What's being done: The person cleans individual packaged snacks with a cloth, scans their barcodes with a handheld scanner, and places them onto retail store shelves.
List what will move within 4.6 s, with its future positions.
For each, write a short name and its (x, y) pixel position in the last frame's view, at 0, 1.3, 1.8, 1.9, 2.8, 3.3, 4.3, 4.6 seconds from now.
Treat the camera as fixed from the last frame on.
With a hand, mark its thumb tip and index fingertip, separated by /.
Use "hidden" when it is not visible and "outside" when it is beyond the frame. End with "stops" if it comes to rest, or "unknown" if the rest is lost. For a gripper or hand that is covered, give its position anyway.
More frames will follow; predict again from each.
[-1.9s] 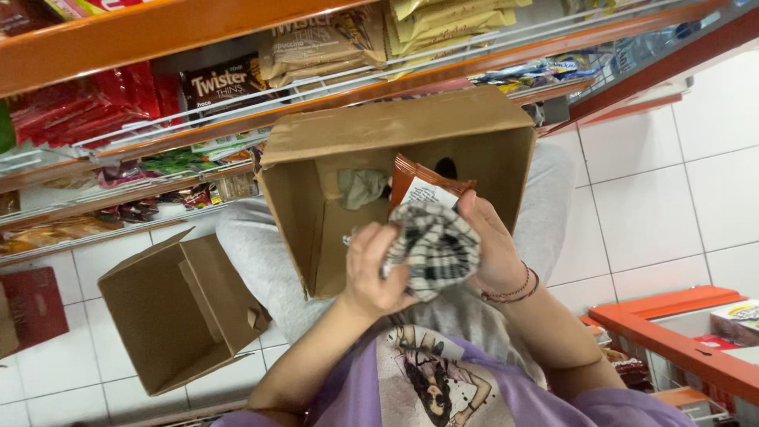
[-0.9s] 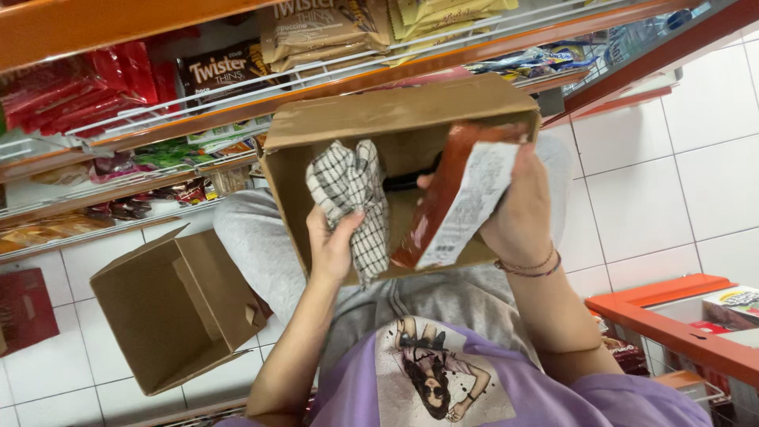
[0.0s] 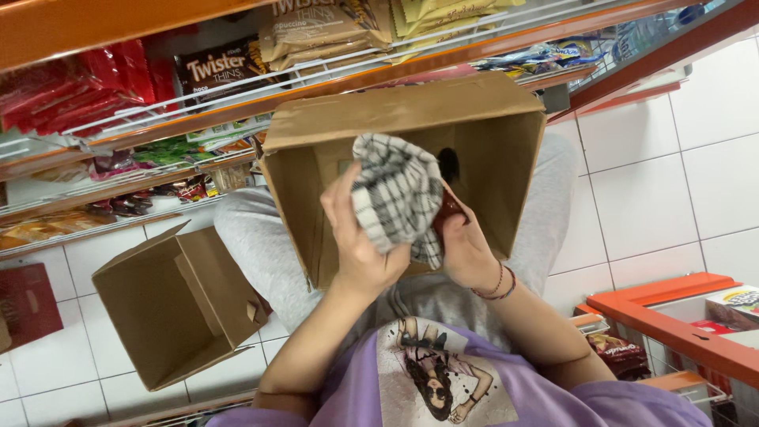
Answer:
brown and white sesame stick packet: (448, 211) (479, 164) (548, 165) (553, 166) (563, 164) (538, 149) (487, 173) (364, 206)
black and white checkered cloth: (397, 193) (361, 188) stops
black handheld barcode scanner: (447, 165) (447, 165) (447, 165) (453, 165) (458, 166) (482, 249) (363, 206) (361, 208)
left hand: (406, 227)/(381, 184) (458, 216)/(453, 170) (430, 194)/(430, 168) (420, 198)/(421, 167) (435, 196)/(435, 169) (461, 280)/(465, 246) (404, 222)/(392, 194) (374, 250)/(350, 203)
right hand: (451, 206)/(428, 159) (500, 194)/(548, 118) (542, 194)/(546, 164) (549, 194)/(553, 166) (558, 188)/(563, 163) (531, 181)/(536, 153) (465, 207)/(485, 174) (395, 244)/(383, 208)

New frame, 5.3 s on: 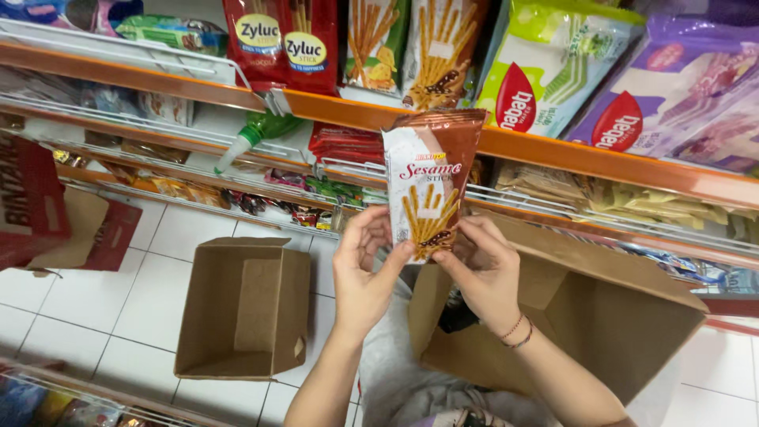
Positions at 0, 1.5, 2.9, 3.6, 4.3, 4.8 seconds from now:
brown and white sesame stick packet: (429, 184) (471, 9) (437, 63) hidden hidden hidden
black and white checkered cloth: (461, 276) (461, 276) (461, 276) (494, 290) (518, 287) (505, 314)
black handheld barcode scanner: (457, 311) (457, 311) (457, 311) (481, 307) (518, 329) (529, 343)
pale green cloth: hidden hidden hidden (588, 356) (588, 356) (537, 314)
left hand: (411, 243)/(388, 204) (418, 85)/(411, 40) (520, 326)/(530, 316) (481, 335)/(473, 277) (519, 339)/(515, 293) (469, 296)/(471, 285)
right hand: (438, 254)/(448, 217) (447, 105)/(471, 58) (531, 292)/(532, 268) (505, 301)/(518, 282) (524, 318)/(538, 297) (537, 329)/(547, 312)

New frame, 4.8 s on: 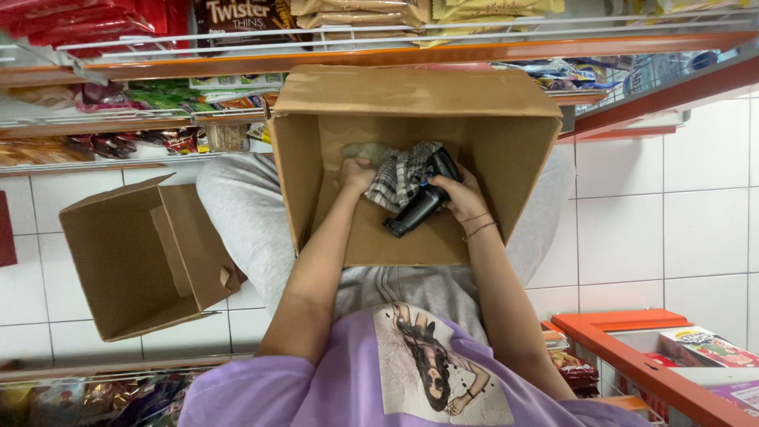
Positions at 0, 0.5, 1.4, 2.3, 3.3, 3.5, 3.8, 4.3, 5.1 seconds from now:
black and white checkered cloth: (401, 176) (371, 182) (376, 151) (230, 177) (6, 267) (7, 251) (46, 237) (75, 226) (70, 224)
black handheld barcode scanner: (427, 196) (446, 175) (399, 202) (307, 234) (112, 294) (101, 281) (117, 260) (138, 253) (140, 247)
pale green cloth: (365, 155) (405, 166) (255, 280) hidden outside outside outside outside outside
large open cardboard box: (412, 166) (412, 166) (408, 173) (215, 238) (30, 328) (47, 311) (87, 293) (117, 293) (66, 292)
left hand: (369, 171)/(370, 159) (417, 201)/(425, 178) (284, 226)/(268, 185) (59, 345)/outside outside outside outside outside (185, 319)/(179, 321)
right hand: (431, 178)/(444, 158) (447, 162)/(441, 151) (411, 183)/(407, 161) (317, 218)/(301, 184) (83, 281)/(57, 236) (71, 266)/(50, 228) (96, 248)/(84, 214) (118, 238)/(110, 207) (123, 223)/(112, 207)

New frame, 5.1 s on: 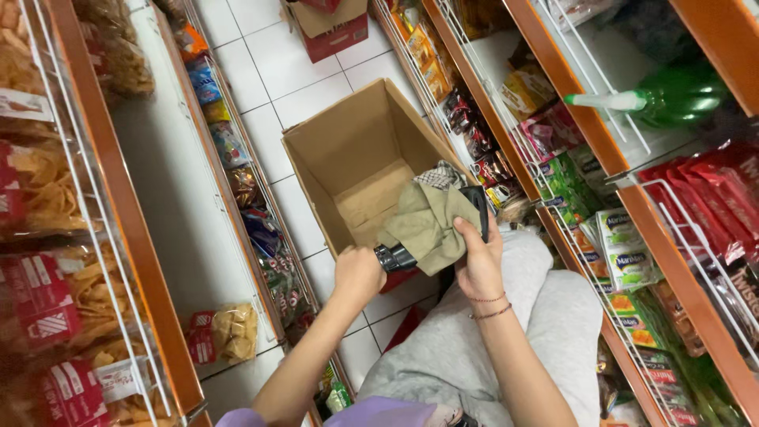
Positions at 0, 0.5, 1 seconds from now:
black and white checkered cloth: (439, 178) (428, 171) (400, 203)
large open cardboard box: (371, 178) (361, 179) (353, 188)
left hand: (380, 272)/(375, 267) (370, 257)/(371, 255) (371, 281)/(372, 275)

